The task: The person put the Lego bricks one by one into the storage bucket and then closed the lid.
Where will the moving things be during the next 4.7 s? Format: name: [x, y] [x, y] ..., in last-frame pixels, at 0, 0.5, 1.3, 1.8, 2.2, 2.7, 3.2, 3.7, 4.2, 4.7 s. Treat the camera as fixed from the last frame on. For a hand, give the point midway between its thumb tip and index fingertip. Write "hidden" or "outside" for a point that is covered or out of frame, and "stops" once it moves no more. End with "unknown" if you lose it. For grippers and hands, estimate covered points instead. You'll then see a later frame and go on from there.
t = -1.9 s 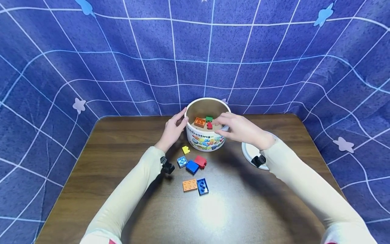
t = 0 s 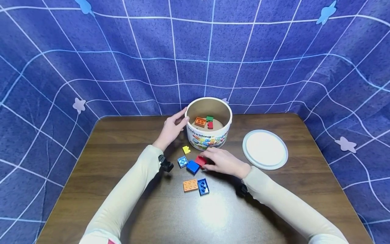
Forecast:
red square Lego brick: [201, 161] [202, 161] [210, 161] [213, 154] [214, 143] [212, 127] [208, 116] [206, 114] [217, 128] [217, 128]
right hand: [197, 162] [198, 162] [208, 160] [210, 154] [212, 142] [211, 125] [207, 115] [205, 113] [204, 116] [207, 120]

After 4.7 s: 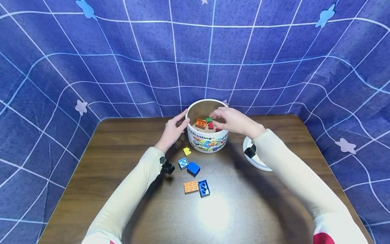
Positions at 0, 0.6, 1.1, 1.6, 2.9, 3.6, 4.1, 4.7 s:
dark blue rectangular Lego brick: [204, 188] [204, 188] [204, 188] [204, 188] [205, 188] [214, 175] [215, 155] [213, 127]
right hand: [207, 121] [211, 136] [208, 156] [204, 177] [201, 188] [211, 173] [212, 155] [211, 127]

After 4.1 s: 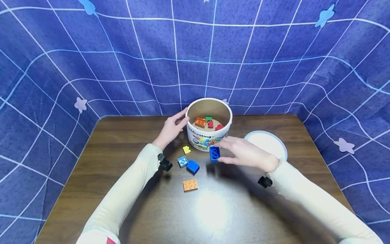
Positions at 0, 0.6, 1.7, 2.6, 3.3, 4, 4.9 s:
dark blue rectangular Lego brick: [215, 154] [213, 125] [207, 114] [208, 129] stops
right hand: [211, 154] [211, 126] [204, 114] [208, 119] [213, 123] [225, 116] [224, 116]

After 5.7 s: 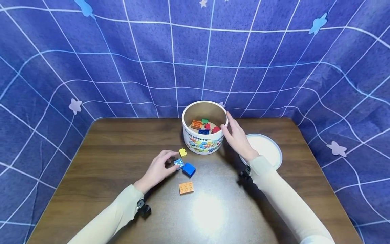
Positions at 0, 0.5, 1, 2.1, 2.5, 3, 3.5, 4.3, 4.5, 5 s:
light blue square Lego brick: [179, 164] [179, 163] [179, 164] [188, 139] [193, 125] [199, 115] [203, 111] hidden hidden hidden
left hand: [175, 160] [177, 163] [176, 164] [183, 139] [189, 125] [195, 115] [198, 111] [192, 117] [187, 123] [182, 141]

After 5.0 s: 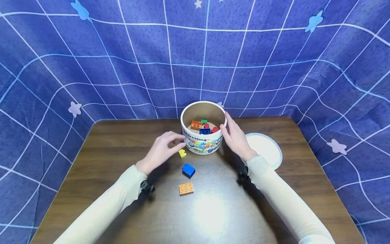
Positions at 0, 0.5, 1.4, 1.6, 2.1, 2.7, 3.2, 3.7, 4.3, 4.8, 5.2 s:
orange rectangular Lego brick: [186, 188] [186, 188] [186, 188] [186, 188] [187, 188] [192, 180] [195, 148] [196, 122] [200, 113] [212, 123] [212, 123]
left hand: [181, 142] [178, 170] [183, 190] [182, 189] [182, 189] [186, 180] [189, 150] [190, 123] [194, 113] [192, 116] [191, 120]

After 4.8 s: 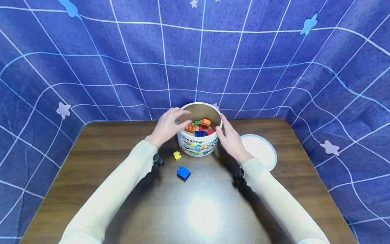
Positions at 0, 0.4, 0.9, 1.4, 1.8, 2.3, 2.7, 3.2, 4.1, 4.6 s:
blue square Lego brick: [183, 173] [183, 173] [183, 173] [183, 173] [184, 173] [183, 174] [185, 171] [188, 156] [194, 120] [195, 116]
left hand: [187, 118] [186, 122] [182, 135] [183, 165] [183, 172] [179, 172] [181, 171] [183, 156] [190, 119] [191, 115]

